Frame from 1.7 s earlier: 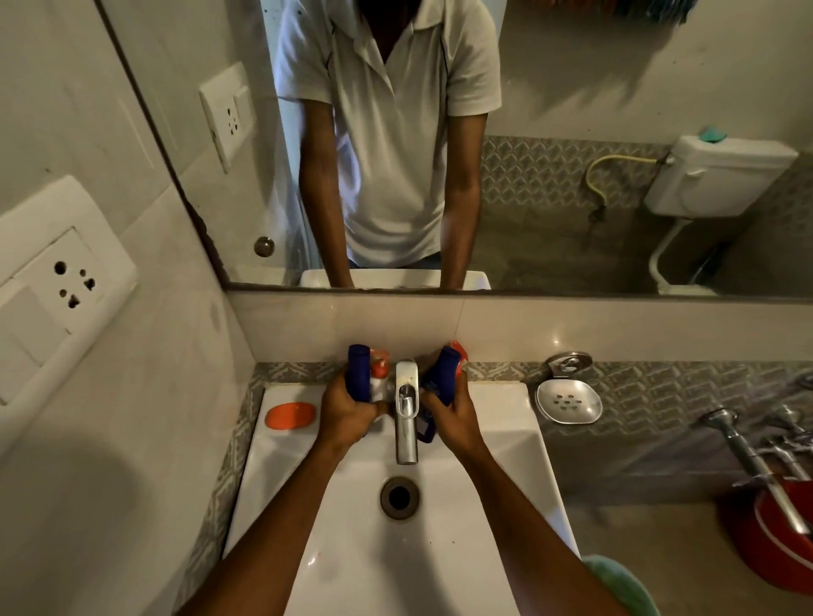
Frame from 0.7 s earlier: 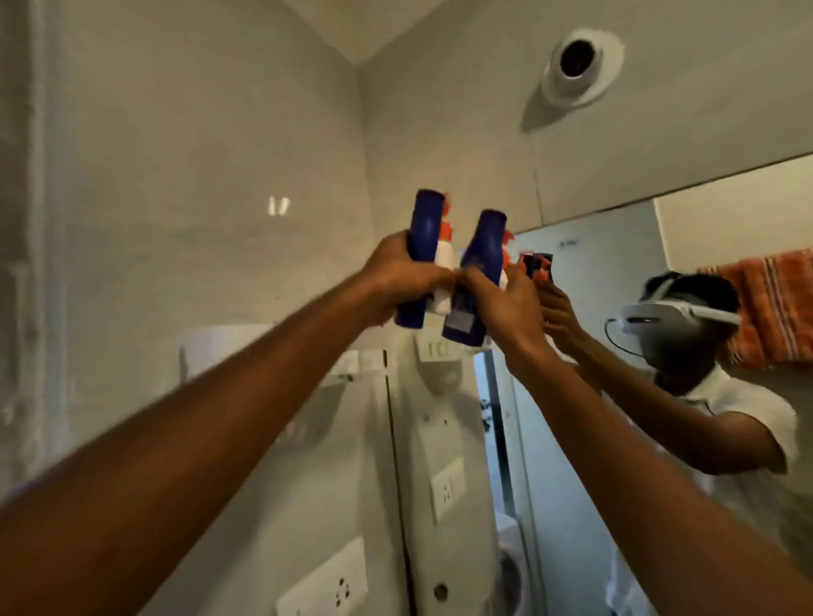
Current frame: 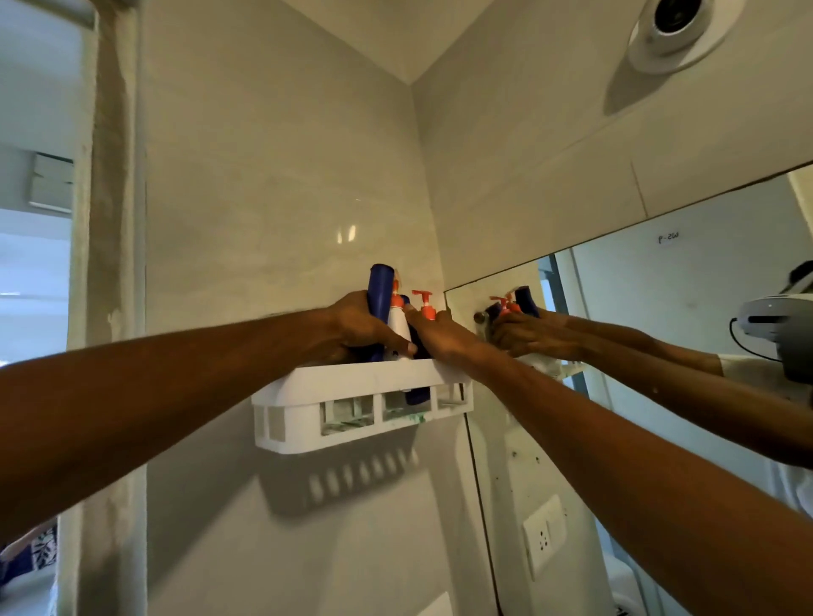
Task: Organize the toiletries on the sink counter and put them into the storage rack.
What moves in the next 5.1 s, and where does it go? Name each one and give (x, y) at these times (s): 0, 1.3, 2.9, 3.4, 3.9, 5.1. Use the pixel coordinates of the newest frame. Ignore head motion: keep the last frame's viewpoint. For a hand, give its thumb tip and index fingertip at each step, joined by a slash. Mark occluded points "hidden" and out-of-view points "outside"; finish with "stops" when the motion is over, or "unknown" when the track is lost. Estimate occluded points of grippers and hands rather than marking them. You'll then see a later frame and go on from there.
blue bottle and white pump bottle pair: (385, 318) (380, 363) (380, 352) (379, 352) (378, 352) hidden
left hand: (416, 353)/(401, 322) (389, 362)/(366, 360) (372, 382)/(375, 385) unknown
right hand: (405, 307)/(419, 331) (401, 349)/(405, 355) (404, 354)/(400, 351) (403, 355)/(405, 360) (419, 349)/(428, 356) outside

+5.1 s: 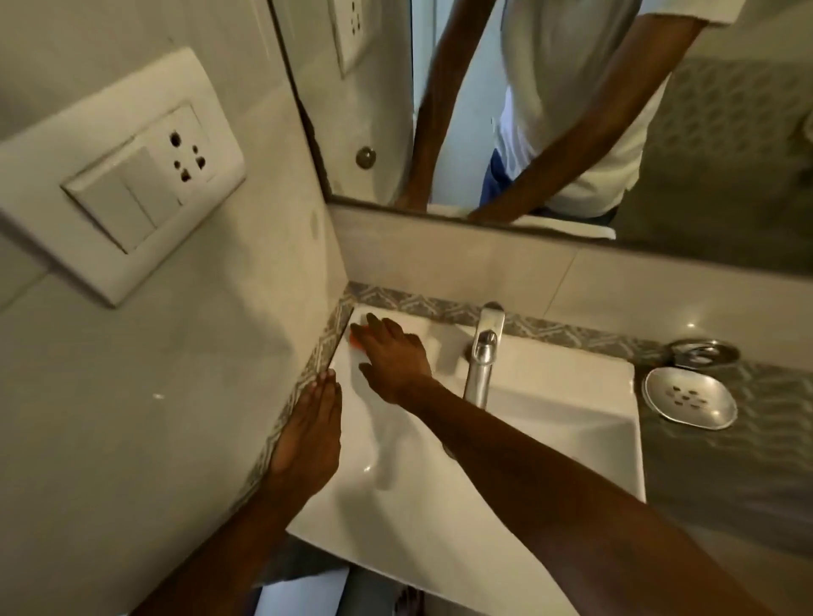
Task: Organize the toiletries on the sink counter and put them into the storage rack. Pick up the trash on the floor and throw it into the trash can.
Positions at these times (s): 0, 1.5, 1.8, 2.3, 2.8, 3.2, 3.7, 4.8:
crumpled white paper: hidden hidden hidden hidden hidden hidden outside (465, 528)

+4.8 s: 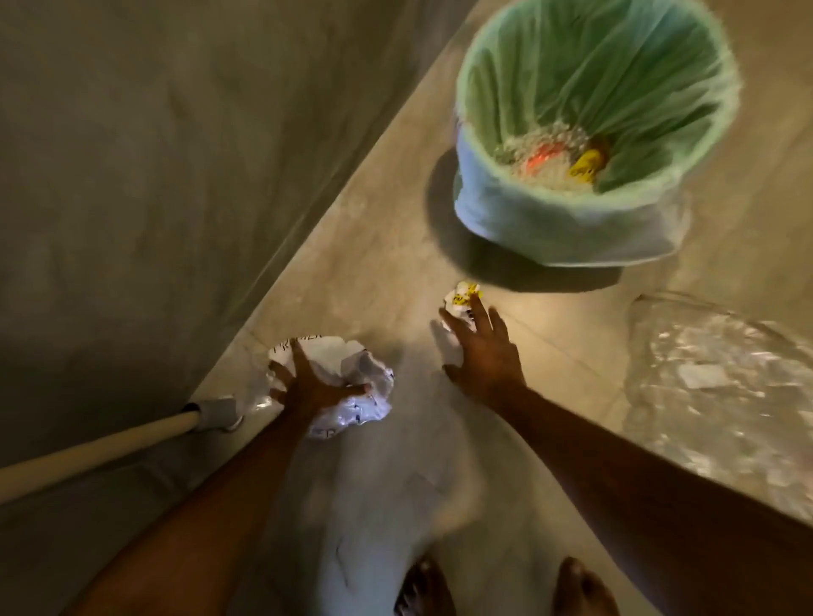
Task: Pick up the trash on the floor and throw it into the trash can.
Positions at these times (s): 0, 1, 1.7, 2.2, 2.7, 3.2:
crumpled white paper: (335, 384) (586, 465) (610, 408) outside outside (524, 163)
small white and yellow wrapper: (462, 304) (715, 482) (664, 453) hidden hidden hidden
clear plastic bag: (724, 394) (724, 394) (639, 451) outside outside (609, 138)
left hand: (369, 393)/(302, 348) (619, 465)/(625, 425) (634, 430)/(636, 412) outside (488, 58)/(458, 71) (482, 57)/(470, 58)
right hand: (446, 364)/(445, 308) (639, 457)/(623, 431) (655, 401)/(665, 375) outside outside (542, 149)/(560, 125)

